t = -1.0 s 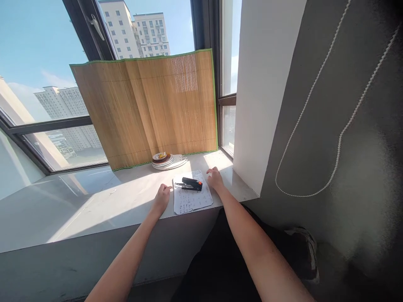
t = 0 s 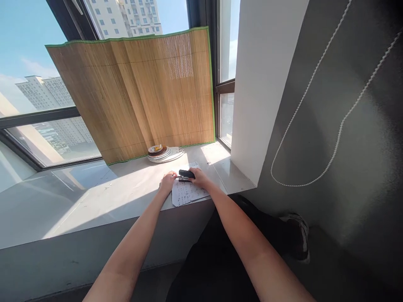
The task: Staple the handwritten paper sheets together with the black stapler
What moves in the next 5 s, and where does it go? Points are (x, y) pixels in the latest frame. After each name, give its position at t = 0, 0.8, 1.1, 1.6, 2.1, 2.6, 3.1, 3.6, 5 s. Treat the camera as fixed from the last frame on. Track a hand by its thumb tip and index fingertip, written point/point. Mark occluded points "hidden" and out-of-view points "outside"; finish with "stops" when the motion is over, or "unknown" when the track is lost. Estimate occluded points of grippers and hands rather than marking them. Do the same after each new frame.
black stapler: (187, 175) (186, 174) (184, 172) (197, 165) (204, 168) (205, 169) (203, 169) (199, 169) (198, 171)
handwritten paper sheets: (188, 190) (188, 190) (188, 190) (190, 189) (187, 192) (191, 196) (190, 197) (191, 197) hidden
left hand: (176, 175)/(178, 177) (172, 175)/(172, 175) (176, 178)/(178, 172) (178, 184)/(181, 182) (181, 186)/(184, 180) (183, 182)/(185, 179) (198, 185)/(203, 180) (193, 187)/(196, 178) unknown
right hand: (189, 179)/(188, 175) (189, 176)/(186, 173) (186, 175)/(184, 172) (199, 167)/(198, 162) (207, 170)/(203, 165) (208, 168)/(205, 165) (205, 169)/(199, 165) (203, 169)/(192, 165) (199, 172)/(189, 171)

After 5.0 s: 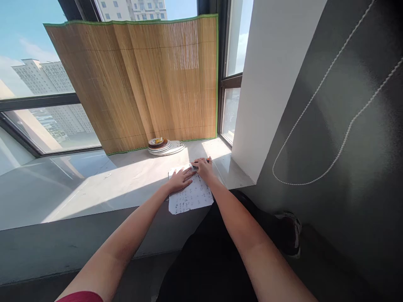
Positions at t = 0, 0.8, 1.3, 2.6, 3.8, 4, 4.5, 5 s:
black stapler: (198, 165) (203, 161) (186, 168) (155, 178) stops
right hand: (199, 167)/(190, 164) (205, 163)/(204, 160) (187, 171)/(189, 169) (209, 159)/(208, 163) (160, 169)/(161, 163) (160, 169)/(161, 162) (191, 166)/(190, 159) (198, 163)/(197, 158)

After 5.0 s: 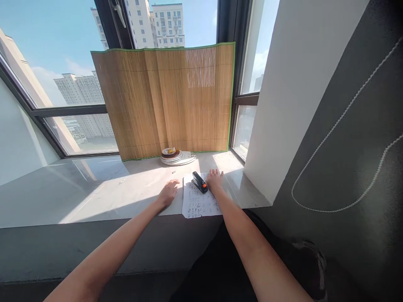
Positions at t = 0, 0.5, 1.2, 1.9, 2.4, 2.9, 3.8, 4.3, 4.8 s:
left hand: (177, 189)/(183, 184) (188, 190)/(190, 184) (187, 187)/(187, 182) (187, 187)/(186, 183) (188, 187)/(187, 183) (187, 187)/(186, 182) (188, 188)/(186, 180) (187, 189)/(183, 175) (187, 188)/(184, 179)
right hand: (209, 176)/(209, 171) (196, 185)/(202, 183) (203, 182)/(200, 177) (213, 170)/(208, 176) (212, 175)/(212, 178) (208, 177)/(206, 182) (208, 179)/(207, 180) (209, 180)/(207, 181) (207, 172)/(208, 175)

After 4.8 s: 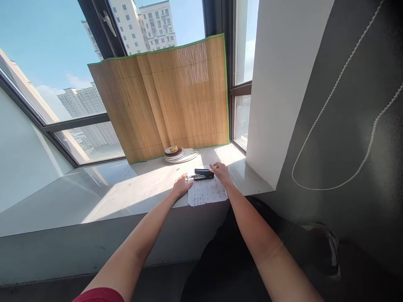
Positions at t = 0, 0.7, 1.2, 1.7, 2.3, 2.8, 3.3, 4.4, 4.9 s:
black stapler: (203, 174) (201, 171) (192, 173) (191, 176) (205, 169) (207, 171) stops
left hand: (192, 183)/(188, 175) (179, 170)/(180, 168) (175, 176)/(183, 174) unknown
right hand: (209, 166)/(210, 168) (205, 174)/(204, 170) (196, 174)/(193, 176) (193, 176)/(191, 179) (206, 172)/(206, 168) (206, 174)/(208, 170) (207, 163)/(211, 166) (201, 166)/(202, 166) (228, 170)/(224, 169)

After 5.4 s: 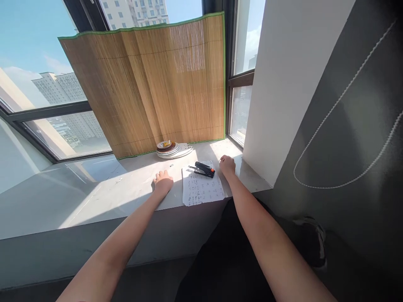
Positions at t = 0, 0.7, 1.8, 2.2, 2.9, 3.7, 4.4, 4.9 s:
small strip of staples: (171, 165) hidden (191, 171) (191, 171) (189, 172) hidden hidden hidden
left hand: (168, 176)/(168, 175) (174, 173)/(176, 173) (189, 172)/(192, 172) (188, 173)/(192, 172) (186, 172)/(188, 174) (186, 173)/(189, 167) (188, 175)/(194, 166) (189, 175)/(195, 166)
right hand: (222, 162)/(219, 161) (201, 171)/(201, 167) (204, 174)/(203, 170) (204, 175)/(203, 169) (205, 173)/(203, 168) (204, 170)/(204, 166) stops

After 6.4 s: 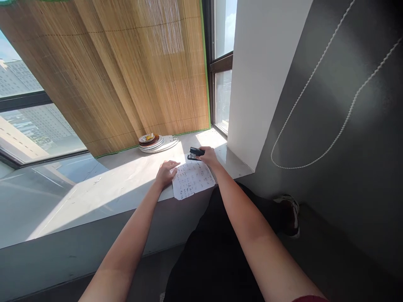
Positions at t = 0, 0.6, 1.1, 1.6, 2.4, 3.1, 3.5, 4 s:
black stapler: (196, 154) (205, 154) (203, 155) (203, 156) (204, 156) (200, 158) stops
left hand: (176, 168)/(181, 164) (175, 172)/(178, 172) (178, 172)/(182, 169) (177, 172)/(182, 169) (176, 172)/(181, 170) (181, 175)/(185, 174) stops
right hand: (196, 157)/(195, 153) (207, 158)/(206, 155) (207, 158)/(201, 153) (204, 159)/(201, 154) (199, 162)/(194, 160) (196, 151)/(194, 154) (194, 154)/(191, 158) (195, 153)/(192, 157)

